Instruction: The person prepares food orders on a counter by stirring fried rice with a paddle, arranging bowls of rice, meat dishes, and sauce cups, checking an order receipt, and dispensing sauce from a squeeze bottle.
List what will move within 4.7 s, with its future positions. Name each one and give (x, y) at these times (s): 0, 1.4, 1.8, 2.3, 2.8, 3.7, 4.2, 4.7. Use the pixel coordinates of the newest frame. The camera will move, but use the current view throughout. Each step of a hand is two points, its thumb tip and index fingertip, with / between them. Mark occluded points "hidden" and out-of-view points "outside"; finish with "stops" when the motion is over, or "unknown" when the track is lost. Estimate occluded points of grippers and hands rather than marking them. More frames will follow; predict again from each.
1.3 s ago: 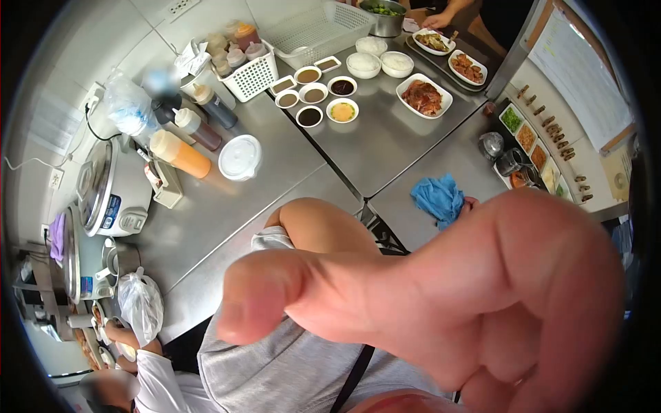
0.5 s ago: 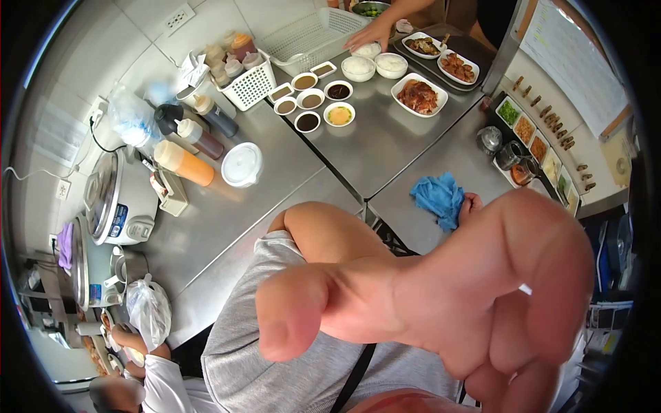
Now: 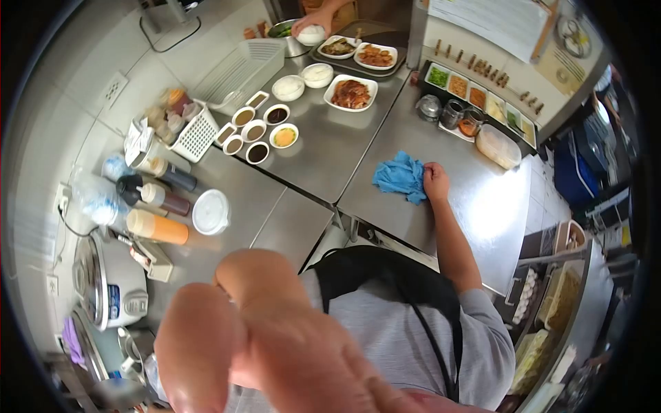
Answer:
left hand: outside (312, 187)/(310, 182) (323, 178)/(320, 174) (324, 178)/(321, 176) (322, 176)/(320, 176) (152, 126)/(134, 136) (157, 133)/(141, 142) (158, 134)/(142, 142)
right hand: (430, 169)/(428, 166) (492, 229)/(516, 229) (492, 226)/(510, 226) (494, 227)/(507, 227) (495, 223)/(504, 226) unknown

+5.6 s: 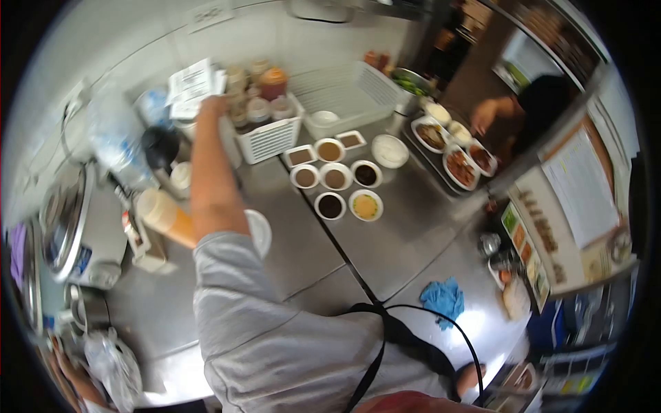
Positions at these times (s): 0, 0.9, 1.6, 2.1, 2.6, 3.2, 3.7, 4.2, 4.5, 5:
left hand: (221, 101)/(213, 98) outside outside outside outside outside outside outside outside outside

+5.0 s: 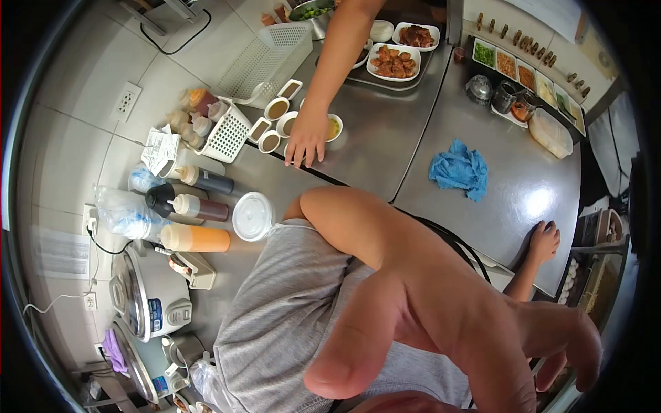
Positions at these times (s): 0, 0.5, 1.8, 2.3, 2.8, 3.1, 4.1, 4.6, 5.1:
left hand: (421, 409)/(492, 411) (476, 176)/(470, 183) (385, 181)/(384, 178) (385, 181)/(384, 179) (385, 179)/(384, 177) stops

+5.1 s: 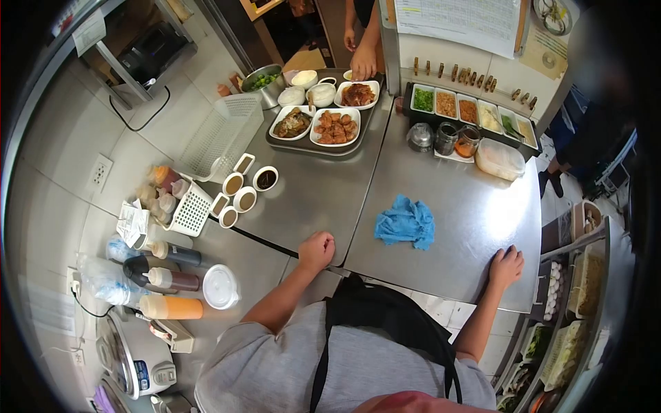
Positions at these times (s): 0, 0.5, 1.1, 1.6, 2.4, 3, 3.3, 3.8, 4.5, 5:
left hand: (330, 242)/(330, 240) (331, 242)/(330, 241) (331, 241)/(331, 240) (330, 241)/(330, 240) (337, 265)/(333, 255) (328, 293)/(326, 277) (331, 294)/(326, 277) (329, 293)/(325, 276) (324, 293)/(324, 275) (321, 294)/(324, 276)

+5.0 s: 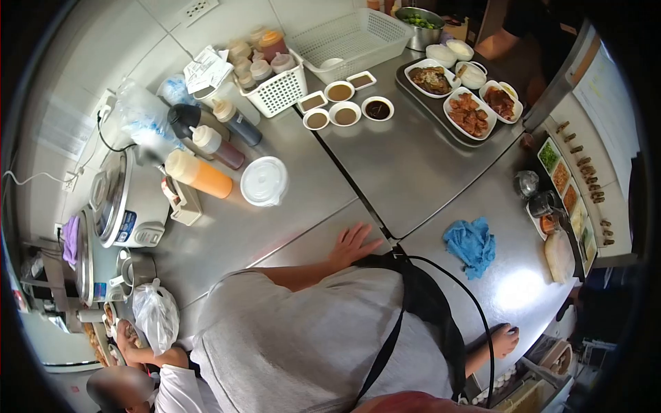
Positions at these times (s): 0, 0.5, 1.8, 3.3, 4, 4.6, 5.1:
left hand: (363, 253)/(379, 239) (372, 265)/(380, 240) unknown

